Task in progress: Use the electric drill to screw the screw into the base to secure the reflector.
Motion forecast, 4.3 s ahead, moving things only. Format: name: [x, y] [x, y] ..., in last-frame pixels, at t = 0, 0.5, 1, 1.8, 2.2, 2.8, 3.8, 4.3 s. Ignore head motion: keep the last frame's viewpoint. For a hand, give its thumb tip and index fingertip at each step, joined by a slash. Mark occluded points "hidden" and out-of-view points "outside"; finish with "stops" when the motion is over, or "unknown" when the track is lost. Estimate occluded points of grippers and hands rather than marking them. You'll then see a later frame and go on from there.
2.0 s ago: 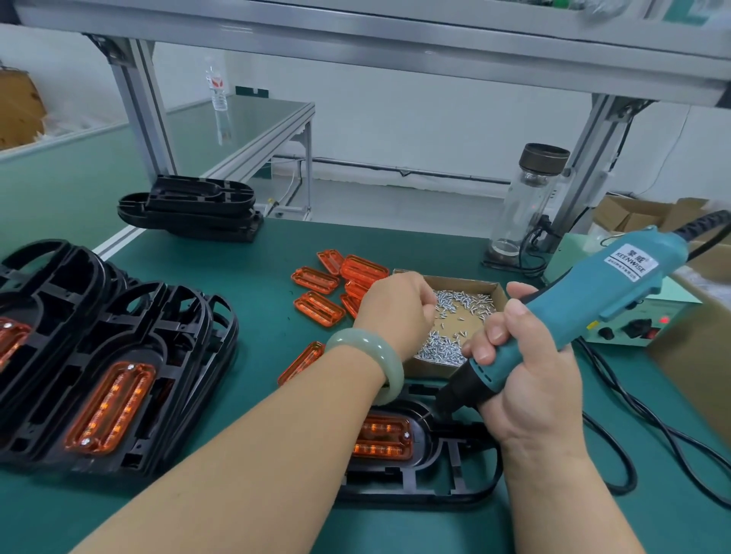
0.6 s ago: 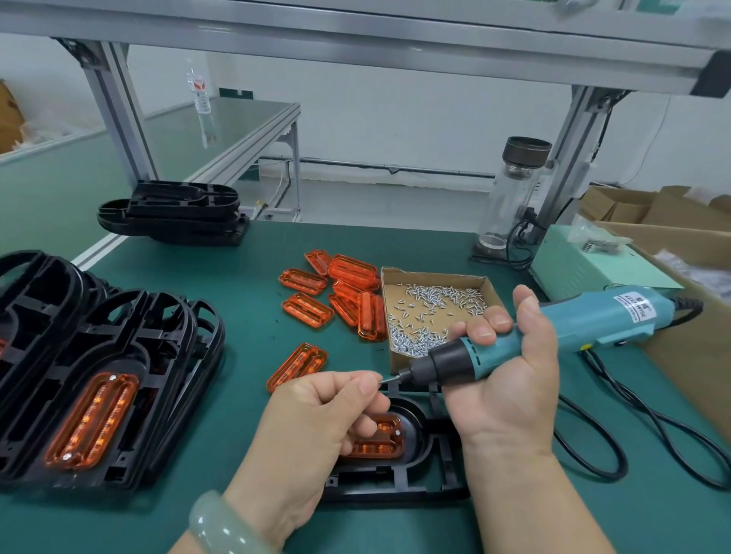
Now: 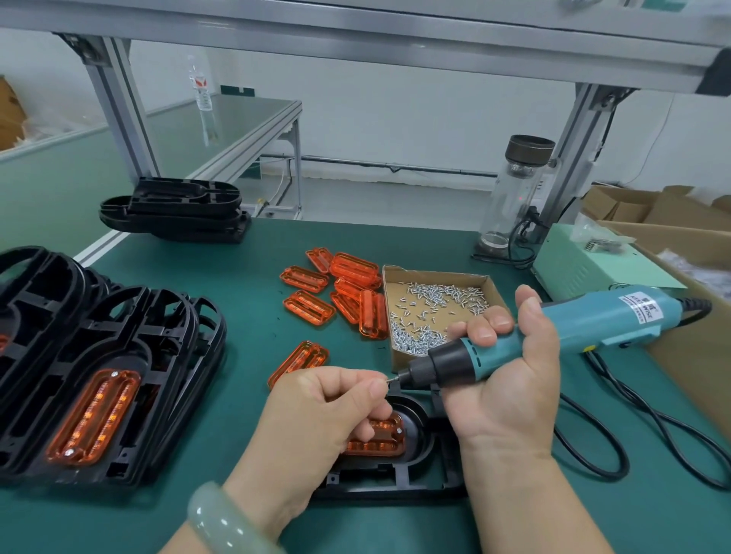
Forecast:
teal electric screwdriver: [551, 331] [563, 334] [541, 320] [498, 300] [472, 291] [456, 289] [468, 294] [476, 296]
black base with fitted orange reflector: [394, 443] [392, 442] [418, 454] stops
small silver screw: [388, 380] [386, 381] [376, 409] [367, 437] hidden hidden hidden hidden
left hand: [385, 380]/[392, 387] [344, 437]/[339, 410] [380, 455]/[374, 404] [381, 454]/[374, 406] [384, 451]/[382, 399] [386, 450]/[377, 407] [387, 449]/[382, 401] [386, 450]/[381, 398]
right hand: [523, 299]/[523, 289] [534, 296]/[536, 291] [483, 292]/[497, 286] [422, 312]/[431, 291] [394, 321]/[397, 289] [376, 334]/[382, 306] [392, 323]/[391, 292] [402, 321]/[399, 292]

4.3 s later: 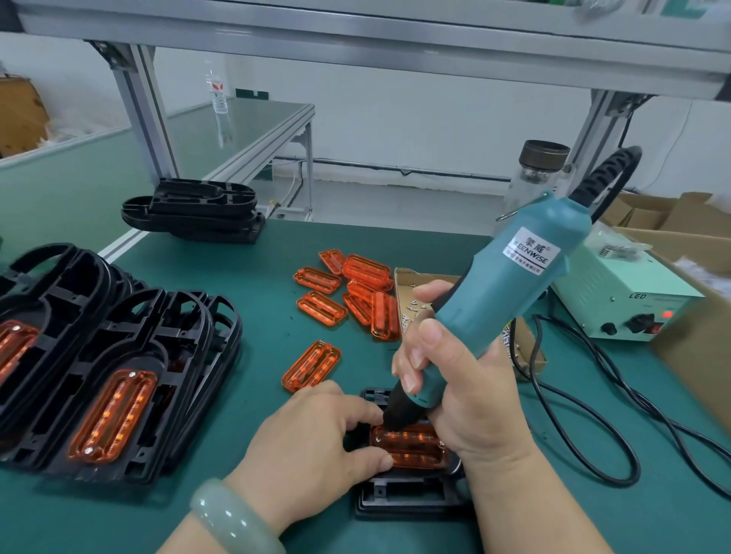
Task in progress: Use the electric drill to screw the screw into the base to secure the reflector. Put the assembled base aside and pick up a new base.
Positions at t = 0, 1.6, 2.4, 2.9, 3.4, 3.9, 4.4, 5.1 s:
teal electric screwdriver: [491, 299] hidden [557, 334] [548, 331] [550, 330] [547, 328] [542, 326] [537, 327]
black base with fitted orange reflector: [427, 457] hidden [173, 327] [165, 323] [133, 342] [145, 330] [146, 333] [134, 344]

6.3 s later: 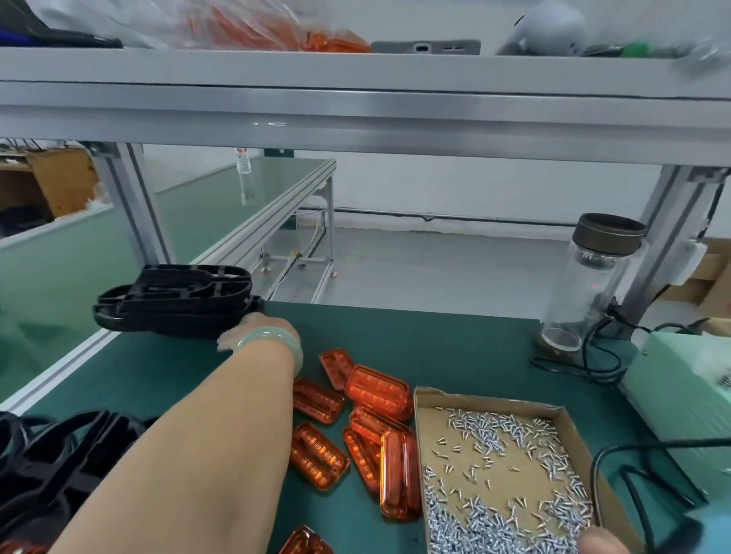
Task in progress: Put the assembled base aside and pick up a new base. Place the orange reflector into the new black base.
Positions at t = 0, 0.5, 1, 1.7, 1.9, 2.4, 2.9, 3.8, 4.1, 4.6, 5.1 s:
orange reflector: [304, 543] [304, 543] [304, 543] [304, 543] [304, 543] [304, 543] [302, 540] outside outside outside outside

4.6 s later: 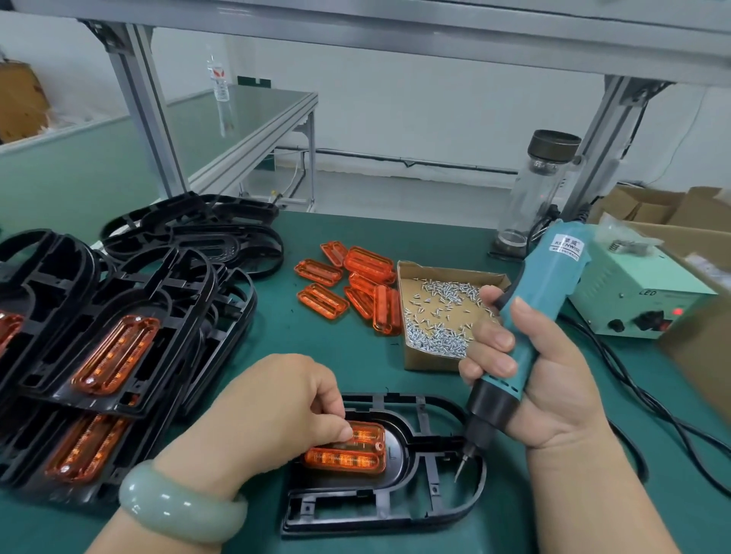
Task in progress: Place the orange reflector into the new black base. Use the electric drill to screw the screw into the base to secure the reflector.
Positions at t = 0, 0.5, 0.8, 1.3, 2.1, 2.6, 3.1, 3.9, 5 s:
teal electric screwdriver: [529, 323] [525, 323] [528, 320] [531, 323] [530, 319] [534, 320] [534, 322] [537, 330] [573, 328]
black plastic base: [383, 463] [383, 463] [383, 463] [390, 439] [405, 440] stops
orange reflector: [345, 447] [349, 451] [350, 454] [363, 433] [386, 428] stops
left hand: [359, 427]/[343, 416] [347, 441]/[336, 439] [354, 442]/[347, 426] [360, 415]/[367, 409] [408, 344]/[410, 339] [426, 339]/[419, 324] [448, 311]/[440, 315] [370, 361]/[370, 346] [398, 369]/[399, 407]
right hand: [506, 302]/[484, 292] [505, 301]/[481, 291] [503, 299]/[481, 289] [508, 299]/[487, 291] [507, 298]/[483, 288] [510, 299]/[485, 288] [513, 298]/[488, 287] [526, 289]/[514, 278] [543, 294]/[543, 278]

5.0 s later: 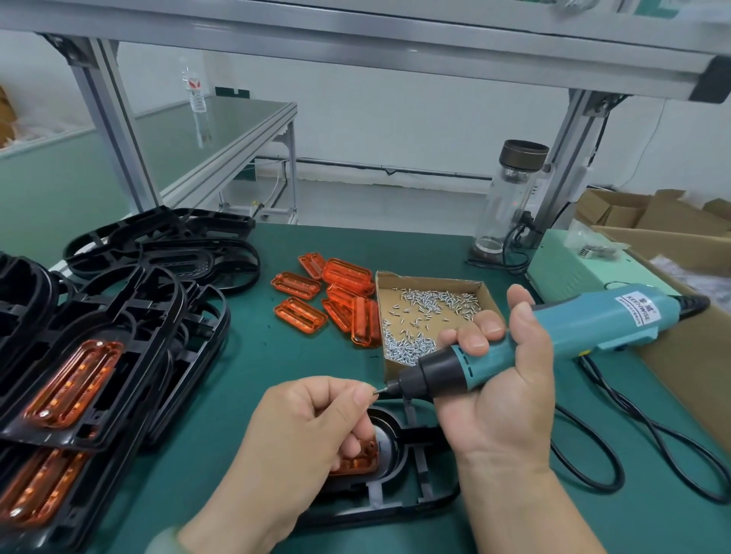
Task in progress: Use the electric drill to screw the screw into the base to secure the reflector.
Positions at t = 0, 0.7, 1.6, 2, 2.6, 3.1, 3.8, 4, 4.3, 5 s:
teal electric screwdriver: [543, 338] [542, 320] [515, 305] [490, 295] [468, 283] [482, 295] [554, 313] [553, 310] [554, 308] [549, 316]
small silver screw: [375, 393] [384, 426] [384, 443] [385, 446] stops
left hand: [372, 386]/[374, 426] [360, 431]/[371, 421] [372, 440]/[388, 431] [372, 437]/[388, 432] [375, 433]/[389, 418] [373, 433]/[385, 419] [375, 376]/[383, 377] [414, 328]/[417, 330] [409, 333]/[413, 337] [427, 293]/[433, 299]
right hand: [512, 305]/[513, 289] [489, 293]/[494, 287] [450, 305]/[456, 288] [405, 317]/[417, 290] [381, 333]/[396, 316] [405, 328]/[407, 298] [500, 304]/[497, 285] [494, 304]/[492, 288] [500, 301]/[498, 285] [503, 300]/[500, 283]

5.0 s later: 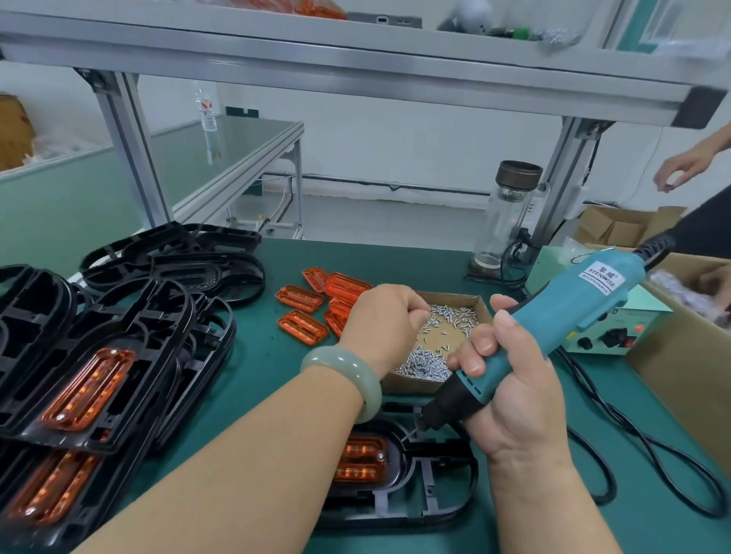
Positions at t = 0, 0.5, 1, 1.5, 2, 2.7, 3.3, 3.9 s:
teal electric screwdriver: [537, 329] [530, 343] [529, 353] [530, 355] [533, 359] [512, 339] [469, 323] [427, 308]
orange reflector: [358, 459] [358, 459] [358, 459] [358, 459] [358, 459] [372, 462] stops
small silver screw: hidden hidden [379, 393] [376, 398] [372, 399] [358, 441] [343, 457] hidden
left hand: [424, 306]/[431, 312] [346, 363]/[357, 358] [373, 390]/[387, 400] [369, 387]/[381, 419] [372, 403]/[372, 385] [360, 474]/[357, 428] [361, 474]/[355, 427] [365, 475]/[363, 444]
right hand: [493, 313]/[491, 297] [500, 315]/[498, 302] [515, 313]/[511, 312] [509, 317]/[509, 309] [516, 318]/[518, 320] [457, 320]/[466, 309] [398, 330]/[410, 311] [345, 351]/[354, 317]

